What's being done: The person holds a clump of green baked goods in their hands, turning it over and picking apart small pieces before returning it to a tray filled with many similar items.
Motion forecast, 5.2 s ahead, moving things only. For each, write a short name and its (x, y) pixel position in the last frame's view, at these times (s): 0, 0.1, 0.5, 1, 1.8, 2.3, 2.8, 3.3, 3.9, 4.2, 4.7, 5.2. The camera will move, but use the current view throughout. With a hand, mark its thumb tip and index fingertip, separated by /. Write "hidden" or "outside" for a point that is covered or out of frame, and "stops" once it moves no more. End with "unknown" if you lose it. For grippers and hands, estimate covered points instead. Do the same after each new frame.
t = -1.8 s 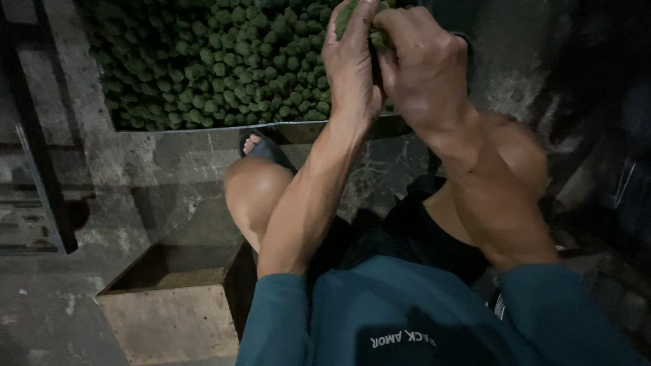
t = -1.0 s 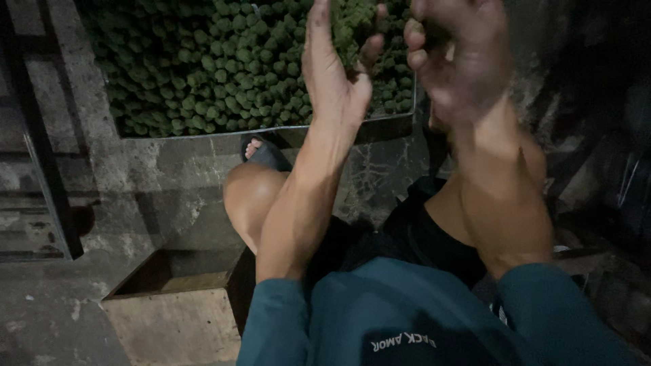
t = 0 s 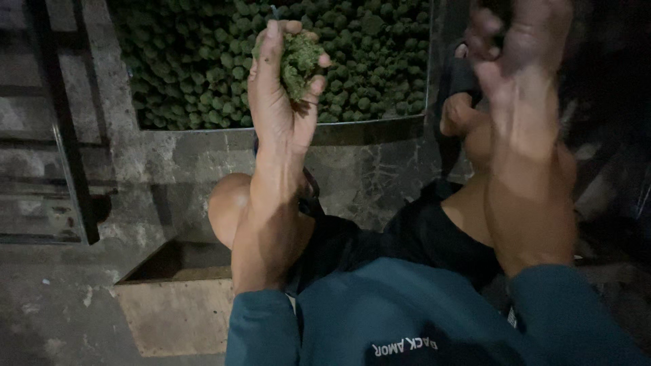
green crumbly clump: (298, 63) (298, 63) (280, 63) (282, 64) (246, 59) (240, 60) (238, 61) (254, 63) (354, 86) (361, 93) (336, 96) (289, 78)
small green piece: (499, 21) (505, 20) (527, 16) hidden hidden hidden (444, 32) hidden hidden hidden hidden hidden
small green piece: hidden hidden hidden hidden hidden hidden hidden hidden hidden hidden (438, 53) outside
left hand: (265, 36)/(290, 29) (263, 38)/(288, 31) (242, 38)/(271, 30) (250, 37)/(274, 32) (208, 38)/(232, 28) (196, 38)/(225, 32) (196, 38)/(231, 36) (195, 38)/(255, 29) (329, 65)/(356, 62) (343, 62)/(359, 73) (311, 58)/(344, 73) (259, 42)/(298, 57)
right hand: outside/(503, 2) outside/(514, 12) outside/(534, 15) outside/(516, 18) outside/(512, 7) outside outside/(468, 36) (388, 92)/(396, 89) (361, 110)/(349, 67) (370, 90)/(362, 71) outside/(446, 22) outside

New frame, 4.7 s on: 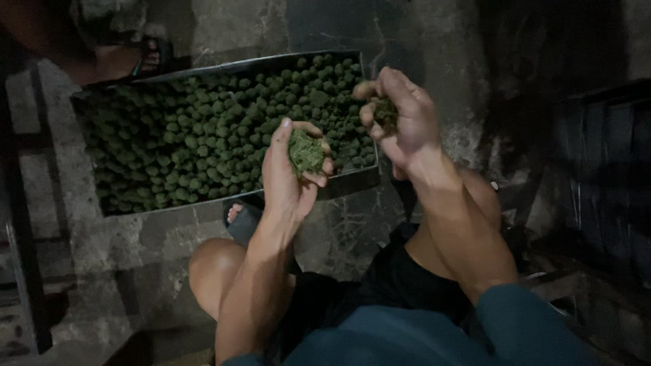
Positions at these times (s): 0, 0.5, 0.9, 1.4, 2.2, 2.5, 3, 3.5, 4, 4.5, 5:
green crumbly clump: (306, 151) (265, 141) (267, 145) (265, 143) (248, 142) (212, 144) (263, 159) (290, 159) (313, 159) (288, 162) (247, 158)
small green piece: (384, 112) (387, 73) (407, 78) (428, 83) (423, 101) (421, 107) (371, 116) hidden hidden hidden hidden
small green piece: hidden hidden hidden hidden hidden hidden hidden hidden (351, 120) (405, 102) (394, 102)
left hand: (281, 123)/(311, 132) (236, 115)/(270, 124) (237, 119)/(270, 125) (236, 119)/(269, 125) (210, 126)/(251, 126) (165, 137)/(205, 124) (211, 137)/(269, 137) (300, 144)/(306, 132) (296, 128)/(326, 130) (276, 121)/(298, 150) (212, 130)/(253, 153)
right hand: (394, 68)/(386, 89) (431, 50)/(413, 60) (425, 44)/(409, 89) (458, 33)/(436, 71) (439, 67)/(436, 106) (423, 106)/(412, 102) (350, 126)/(344, 115) (319, 183)/(306, 157) (352, 124)/(342, 112) (383, 97)/(390, 128) (423, 74)/(414, 109)

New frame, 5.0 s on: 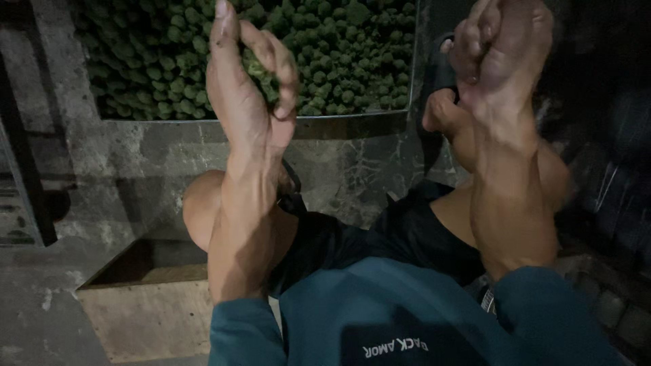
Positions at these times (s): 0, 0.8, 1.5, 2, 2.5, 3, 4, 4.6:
green crumbly clump: (258, 69) (224, 68) hidden hidden (227, 63) (327, 60) (364, 47) (333, 46)
small green piece: (456, 26) (434, 22) hidden hidden hidden hidden hidden hidden
left hand: (216, 20)/(267, 65) (174, 25)/(226, 50) (129, 71)/(170, 51) (130, 78)/(177, 56) (177, 37)/(227, 37) (306, 42)/(319, 26) (357, 19)/(369, 22) outside/(322, 61)
right hand: outside/(478, 41) outside/(438, 15) (151, 201)/(159, 195) (186, 183)/(183, 175) (335, 121)/(331, 110) (338, 89)/(338, 41) (416, 32)/(412, 12) outside/(468, 63)

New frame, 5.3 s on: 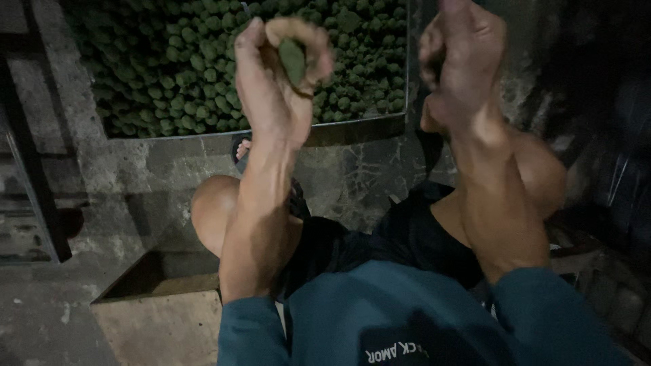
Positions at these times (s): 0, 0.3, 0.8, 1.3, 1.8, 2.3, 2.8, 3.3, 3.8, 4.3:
green crumbly clump: (292, 61) (280, 68) (267, 65) (271, 123) (297, 142) hidden hidden hidden hidden hidden
second green crumbly clump: (348, 22) (348, 22) (348, 22) (348, 22) (348, 22) (348, 22) (348, 22) (348, 22) (367, 12) (380, 25)
small green piece: hidden (440, 30) (416, 35) (393, 103) (341, 115) hidden hidden hidden hidden hidden
left hand: (270, 23)/(294, 67) (252, 32)/(288, 35) (249, 44)/(270, 39) (253, 99)/(273, 101) (278, 123)/(298, 132) (352, 97)/(343, 75) (244, 42)/(243, 25) (216, 73)/(214, 64) (213, 65)/(212, 60) (270, 37)/(263, 27)
right hand: (461, 4)/(441, 56) (467, 2)/(439, 31) (438, 17)/(410, 26) (396, 83)/(386, 85) (355, 101)/(343, 111) (392, 100)/(389, 121) (341, 84)/(337, 77) (375, 21)/(354, 3) (375, 22)/(363, 11) (393, 26)/(394, 3)

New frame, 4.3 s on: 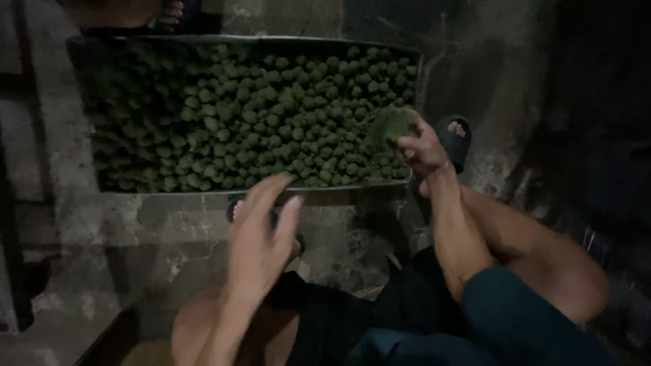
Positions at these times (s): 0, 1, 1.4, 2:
second green crumbly clump: (391, 128) (439, 359) (472, 316) (400, 229)
left hand: (296, 201)/(285, 178) (387, 159)/(391, 135) (388, 140)/(390, 125) (390, 189)/(408, 173)
right hand: (405, 134)/(404, 107) (404, 218)/(425, 170) (394, 191)/(410, 159) (552, 187)/(536, 177)

